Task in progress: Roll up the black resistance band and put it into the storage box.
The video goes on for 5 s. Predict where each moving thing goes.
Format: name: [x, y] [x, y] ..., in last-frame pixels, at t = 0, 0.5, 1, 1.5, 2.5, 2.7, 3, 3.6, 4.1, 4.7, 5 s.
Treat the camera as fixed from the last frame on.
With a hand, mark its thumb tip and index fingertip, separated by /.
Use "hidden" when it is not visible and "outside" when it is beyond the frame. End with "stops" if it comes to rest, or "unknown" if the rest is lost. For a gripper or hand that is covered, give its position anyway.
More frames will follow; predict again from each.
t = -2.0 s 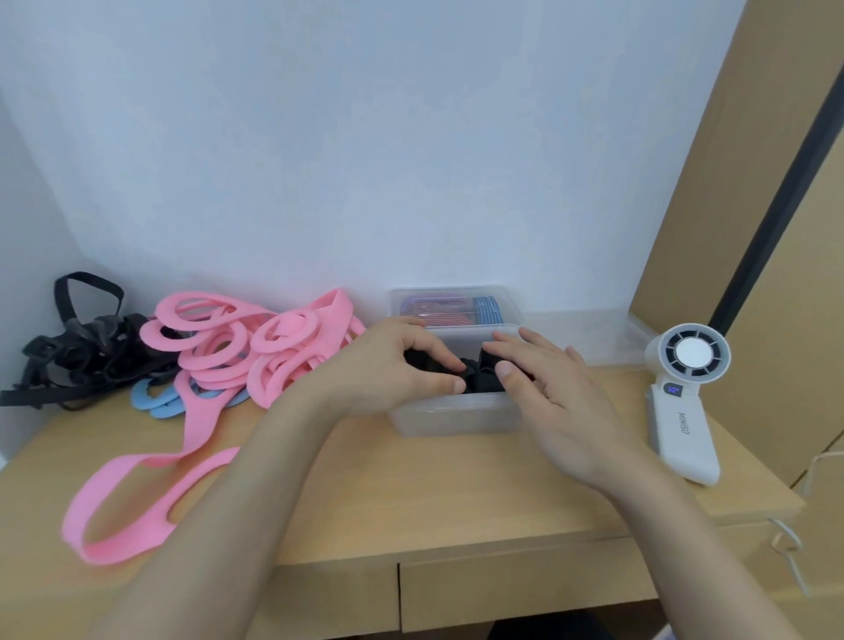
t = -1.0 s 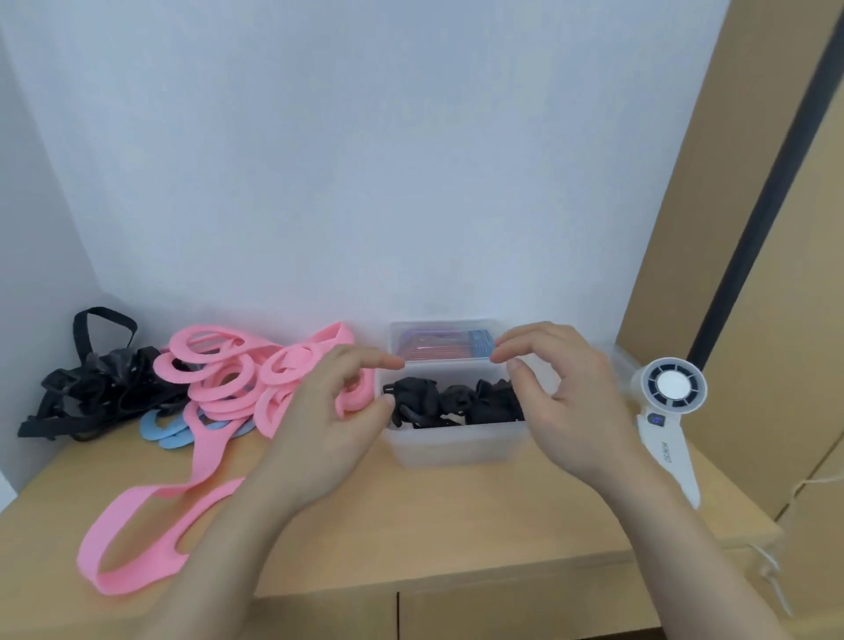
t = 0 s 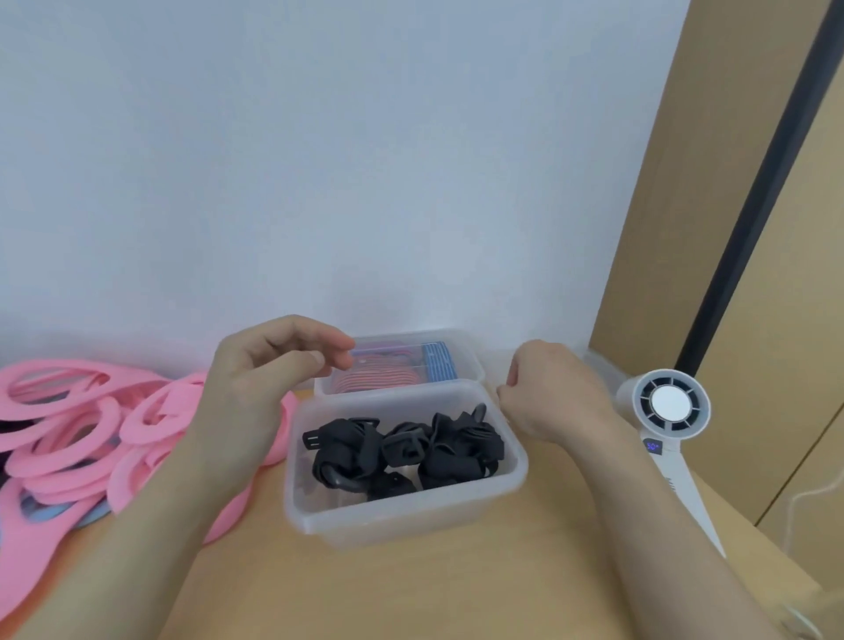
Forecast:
clear plastic lid: [561, 376] [561, 376] [562, 374] [516, 338] [415, 336] [415, 368] [418, 407] [420, 427] [417, 436] [419, 427] [418, 429]
left hand: [319, 365]/[353, 350] [316, 370]/[354, 355] [320, 370]/[354, 358] [321, 372]/[356, 358] [320, 351]/[323, 301] [310, 348]/[318, 329] [286, 390]/[323, 356] [322, 378]/[314, 402] [318, 387]/[325, 397] [404, 454]/[375, 392] [414, 469]/[374, 385]
right hand: [514, 383]/[518, 388] [493, 365]/[513, 357] [519, 382]/[523, 382] [521, 308]/[519, 311] [505, 332]/[484, 278] [482, 333]/[469, 323] [491, 366]/[458, 360] [473, 372]/[453, 381] [474, 375]/[446, 382] [482, 382]/[444, 377] [476, 378]/[451, 371]

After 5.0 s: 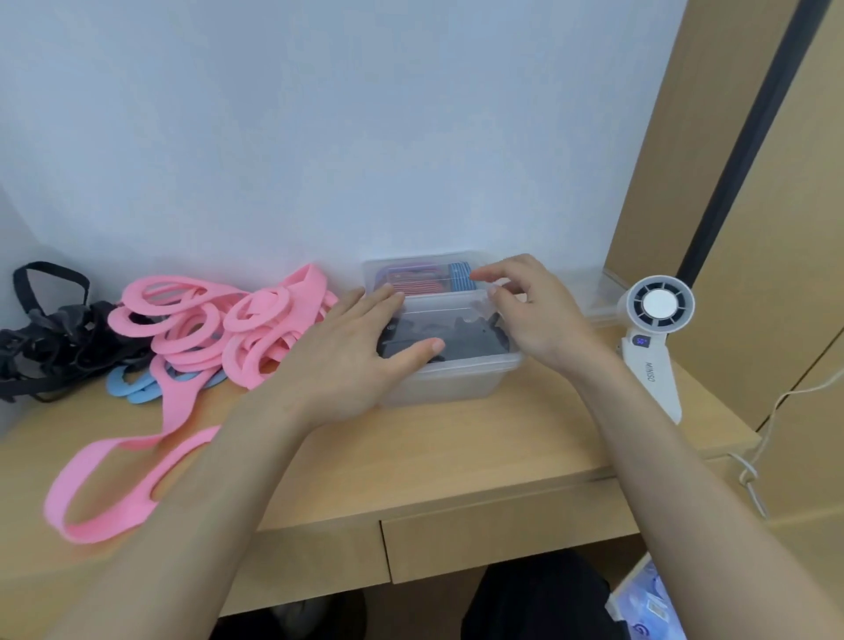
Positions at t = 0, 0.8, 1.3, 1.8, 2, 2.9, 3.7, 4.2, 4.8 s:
clear plastic lid: [444, 331] [433, 334] [427, 312] [429, 303] [433, 291] [425, 259] [439, 243] [455, 250] [455, 250]
clear box filled with black bands: [444, 350] [434, 350] [425, 329] [425, 322] [429, 311] [422, 263] [429, 260] stops
left hand: [438, 341]/[407, 289] [409, 370]/[368, 283] [393, 341]/[355, 276] [398, 330]/[348, 270] [396, 338]/[347, 257] [380, 280]/[365, 221] [352, 304]/[356, 220] [291, 290]/[294, 193] outside/[7, 371]
right hand: [491, 285]/[471, 280] [479, 359]/[481, 288] [480, 321]/[476, 267] [478, 302]/[476, 271] [489, 290]/[484, 260] [458, 262]/[468, 216] [465, 258]/[477, 212] [489, 233]/[492, 193] [186, 324]/[164, 321]

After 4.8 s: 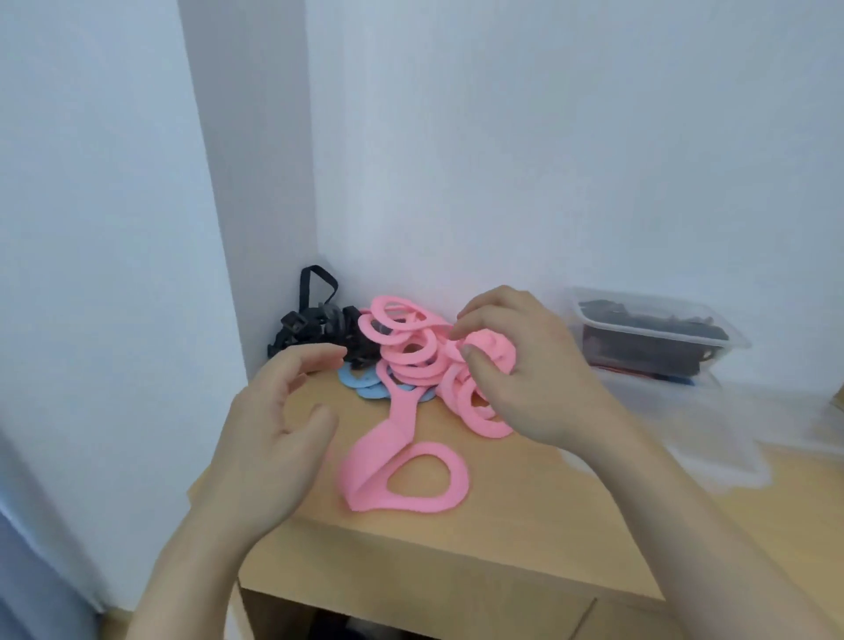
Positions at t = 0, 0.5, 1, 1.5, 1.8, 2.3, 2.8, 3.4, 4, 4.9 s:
black resistance band with hooks: [316, 330] [303, 330] [314, 316] [329, 291] [331, 235] [317, 109] outside [548, 211] [606, 241] [644, 281]
black resistance band with hooks: [311, 343] [311, 343] [311, 343] [355, 335] [353, 294] [287, 299] [324, 281] [393, 332] [430, 372] [339, 348]
left hand: [317, 418]/[348, 352] [261, 404]/[282, 358] [259, 408]/[276, 366] [280, 416]/[285, 376] [286, 419]/[289, 371] [293, 422]/[299, 376] [390, 184]/[380, 193] [513, 153]/[530, 145] [521, 273]/[529, 285] [382, 251]/[367, 246]
right hand: [469, 350]/[449, 342] [299, 320]/[299, 293] [310, 288]/[314, 292] [344, 256]/[346, 268] [337, 176]/[336, 183] outside outside [572, 185]/[581, 207] [610, 214]/[603, 220] [638, 273]/[635, 273]

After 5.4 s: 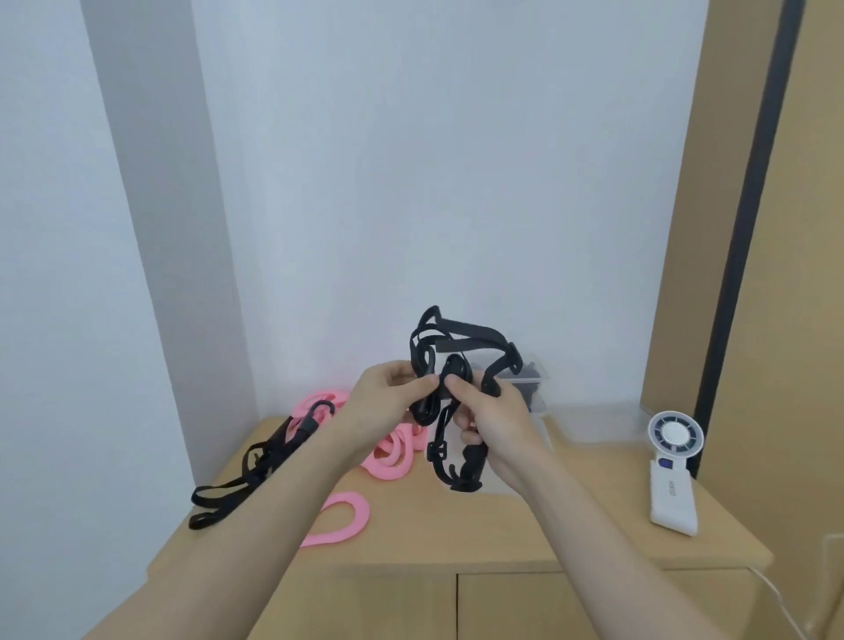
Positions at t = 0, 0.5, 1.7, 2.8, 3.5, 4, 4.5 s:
black resistance band with hooks: [455, 380] [521, 455] [480, 545] [507, 539] [483, 517] [460, 479] [460, 531]
left hand: [435, 379]/[439, 386] [451, 415]/[465, 438] [496, 394]/[498, 404] [449, 422]/[468, 444] [463, 521]/[480, 457] [458, 460]/[445, 460] [440, 435]/[433, 429]
right hand: [448, 381]/[447, 386] [561, 443]/[556, 424] [445, 467]/[438, 468] [499, 457]/[487, 439] [467, 484]/[440, 477] [470, 486]/[458, 468] [451, 512]/[434, 525]

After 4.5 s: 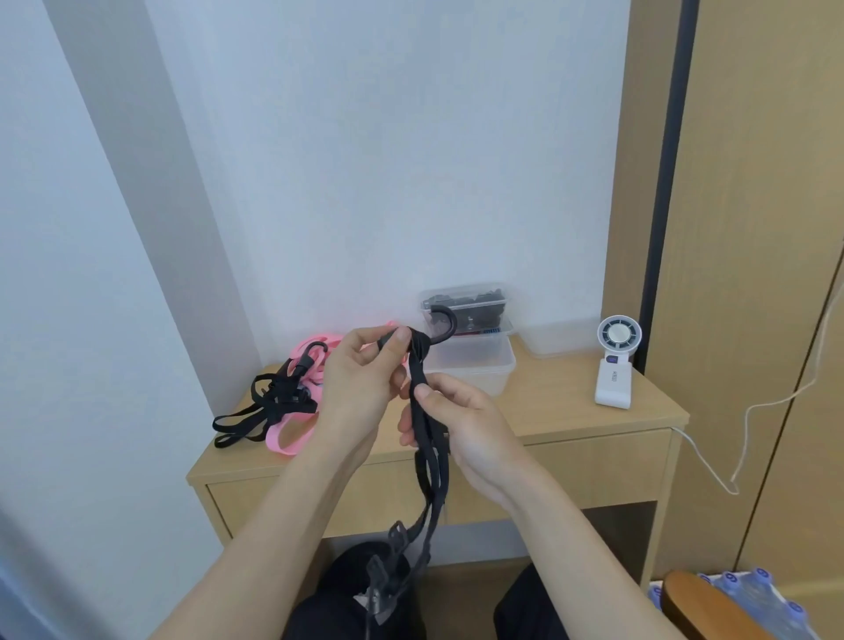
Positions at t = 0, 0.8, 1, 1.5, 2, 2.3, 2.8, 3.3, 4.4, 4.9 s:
black resistance band with hooks: [425, 402] [440, 416] [440, 403] [449, 389] [433, 455] [423, 439] [434, 403] [441, 490] [435, 431] [446, 518]
left hand: [404, 333]/[400, 333] [421, 421]/[415, 405] [424, 394]/[405, 385] [416, 354]/[407, 359] [413, 457]/[400, 443] [407, 423]/[392, 414] [404, 386]/[398, 387] [417, 469]/[421, 475] [422, 428]/[430, 437] [444, 509]/[433, 503]
right hand: [417, 389]/[404, 399] [451, 416]/[441, 401] [442, 410]/[427, 382] [444, 422]/[437, 416] [451, 456]/[450, 446] [431, 452]/[426, 442] [441, 445]/[450, 442] [439, 467]/[440, 472] [403, 480]/[396, 495] [457, 487]/[463, 482]

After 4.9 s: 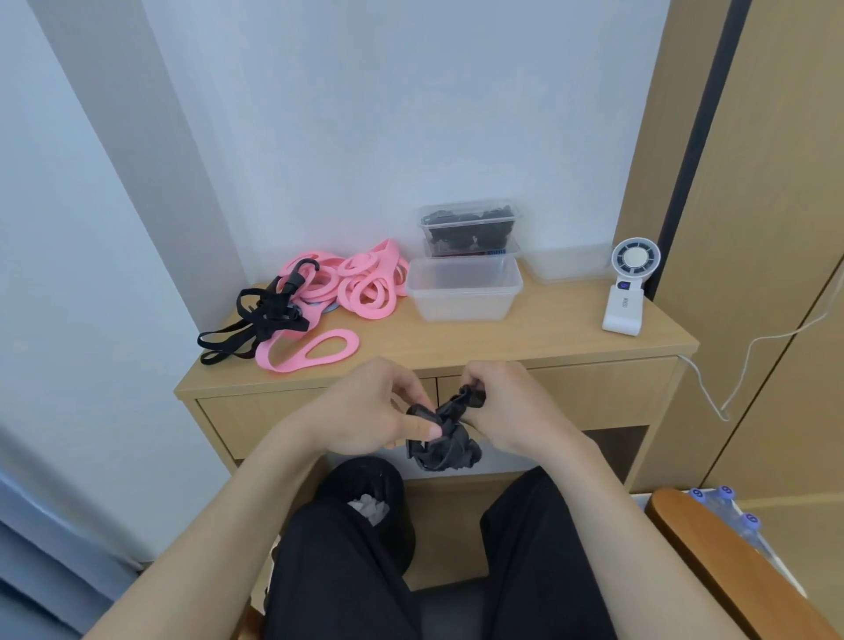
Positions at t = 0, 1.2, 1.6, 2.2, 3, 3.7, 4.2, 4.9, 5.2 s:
black resistance band with hooks: [444, 435] [436, 314] [445, 249] [439, 262] [429, 285] [422, 287] [425, 285] stops
left hand: [443, 427]/[431, 421] [420, 310]/[430, 315] [412, 246]/[413, 258] [432, 304]/[423, 251] [439, 305]/[432, 270] [424, 283]/[434, 279] [419, 286]/[429, 275] [422, 286]/[430, 266] [422, 288]/[429, 277]
right hand: [455, 406]/[462, 402] [422, 348]/[432, 286] [448, 272]/[444, 228] [442, 265]/[457, 251] [454, 277]/[444, 290] [425, 290]/[435, 281] [435, 288]/[437, 281] [474, 262]/[461, 266] [463, 266]/[451, 269]

